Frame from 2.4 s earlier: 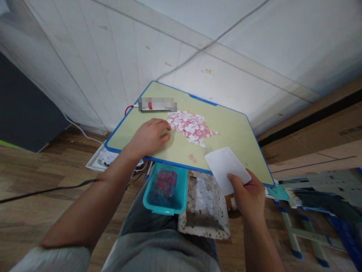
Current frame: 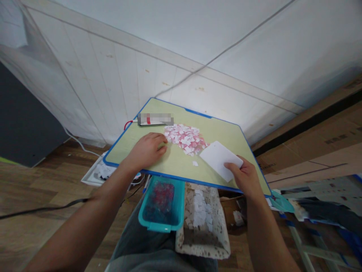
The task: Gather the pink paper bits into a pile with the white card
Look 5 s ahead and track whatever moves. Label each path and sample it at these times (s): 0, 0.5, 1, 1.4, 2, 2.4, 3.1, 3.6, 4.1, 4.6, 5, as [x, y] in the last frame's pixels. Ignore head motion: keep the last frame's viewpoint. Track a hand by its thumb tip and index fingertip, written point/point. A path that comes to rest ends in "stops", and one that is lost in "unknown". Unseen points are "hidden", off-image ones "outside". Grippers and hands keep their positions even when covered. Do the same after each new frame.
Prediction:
white card: [221, 160] [217, 168] [224, 165] [217, 163] [209, 167] [204, 171] [204, 154] [206, 153] [200, 154] [199, 147] [204, 153]
right hand: [226, 164]/[225, 164] [223, 172]/[223, 173] [229, 168]/[230, 169] [223, 168]/[223, 171] [215, 171]/[214, 171] [209, 177]/[209, 177] [210, 159]/[212, 162] [210, 158]/[211, 161] [207, 159]/[208, 160] [206, 153]/[206, 152] [212, 158]/[212, 160]

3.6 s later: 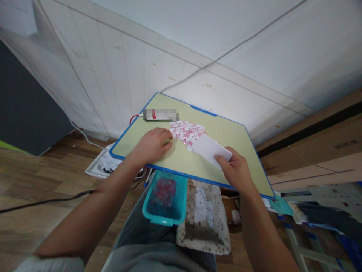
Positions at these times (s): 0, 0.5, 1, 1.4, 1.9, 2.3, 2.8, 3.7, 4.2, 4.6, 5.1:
white card: [212, 150] [206, 151] [205, 144] [209, 151] [217, 150] [211, 154] [209, 152] [234, 178] [238, 168] [230, 163] [226, 160]
right hand: [215, 156]/[216, 159] [213, 156]/[213, 158] [212, 150]/[211, 150] [217, 156]/[217, 158] [221, 156]/[220, 157] [217, 159]/[218, 162] [218, 158]/[220, 161] [242, 181]/[246, 186] [243, 174]/[241, 172] [236, 168]/[236, 171] [231, 167]/[234, 172]

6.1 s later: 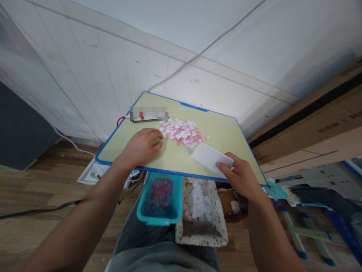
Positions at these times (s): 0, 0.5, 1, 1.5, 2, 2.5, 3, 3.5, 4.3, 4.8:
white card: [212, 159] [218, 158] [221, 164] [221, 163] [223, 165] [220, 166] [218, 165] [220, 163] [217, 161] [224, 161]
right hand: [219, 164]/[222, 169] [226, 163]/[230, 168] [228, 166]/[232, 171] [229, 166]/[232, 171] [229, 170]/[228, 166] [229, 170]/[225, 165] [227, 169]/[223, 165] [227, 167]/[223, 164] [227, 168]/[224, 163] [230, 166]/[228, 163]

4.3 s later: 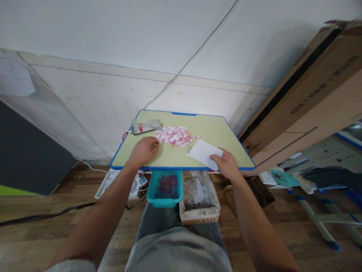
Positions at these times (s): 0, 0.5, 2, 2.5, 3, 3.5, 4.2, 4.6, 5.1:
white card: [205, 154] [211, 153] [211, 152] [201, 151] [202, 148] [203, 149] [203, 154] [217, 148] [217, 155]
left hand: [157, 147]/[160, 145] [157, 147]/[160, 145] [158, 147]/[160, 144] [157, 147]/[160, 144] [158, 147]/[160, 145] [158, 147]/[160, 144] [158, 147]/[160, 144] [158, 147]/[160, 145] [153, 174]/[152, 171]
right hand: [213, 157]/[211, 155] [216, 156]/[215, 154] [216, 156]/[217, 157] [208, 152]/[205, 151] [210, 150]/[207, 149] [210, 151]/[207, 150] [212, 156]/[209, 155] [224, 151]/[220, 150] [225, 169]/[227, 168]

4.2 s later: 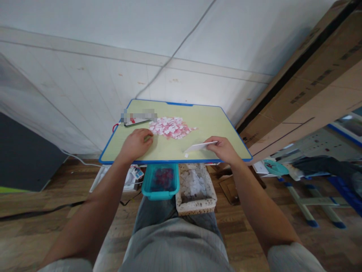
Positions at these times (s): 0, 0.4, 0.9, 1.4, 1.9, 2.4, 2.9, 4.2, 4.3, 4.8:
white card: [200, 146] [214, 139] [214, 146] stops
teal plastic box: [161, 181] [161, 181] [161, 181] [160, 185] [155, 189] [152, 190] [153, 188] [162, 188] [167, 190] [162, 181]
speckled white tray: [196, 187] [196, 187] [196, 187] [197, 186] [197, 189] [197, 190] [194, 188] [202, 182] [206, 183] [203, 182]
left hand: [151, 139]/[154, 136] [152, 139]/[154, 136] [147, 168]/[146, 164] [148, 182]/[149, 182] [140, 191]/[142, 191] [137, 190]/[139, 188] [137, 189]/[139, 187] [148, 185]/[148, 186] [152, 184]/[152, 186] [147, 176]/[148, 177]
right hand: [209, 147]/[206, 146] [221, 142]/[218, 141] [223, 161]/[224, 160] [210, 182]/[209, 184] [210, 184]/[206, 186] [212, 188]/[209, 190] [208, 186]/[208, 191] [216, 176]/[214, 177] [219, 175]/[216, 176] [217, 172]/[214, 173]

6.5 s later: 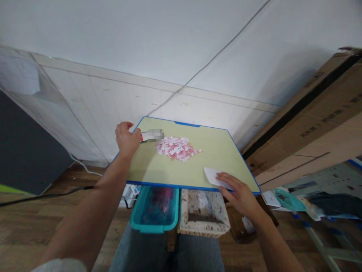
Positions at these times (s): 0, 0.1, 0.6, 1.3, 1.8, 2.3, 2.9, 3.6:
white card: [218, 178] [218, 174] [213, 140] [196, 136] [194, 133] [201, 158] [200, 156] [203, 160]
left hand: [136, 130]/[131, 126] [133, 131]/[128, 126] [142, 131]/[139, 129] [148, 126]/[148, 124] [152, 132]/[152, 133] [141, 160]/[141, 156] [141, 160]/[141, 155] [146, 159]/[148, 156]
right hand: [222, 189]/[217, 180] [224, 181]/[219, 174] [215, 139]/[219, 134] [197, 131]/[197, 131] [193, 138]/[196, 134] [201, 163]/[202, 167] [203, 162]/[204, 168] [206, 165]/[207, 171]

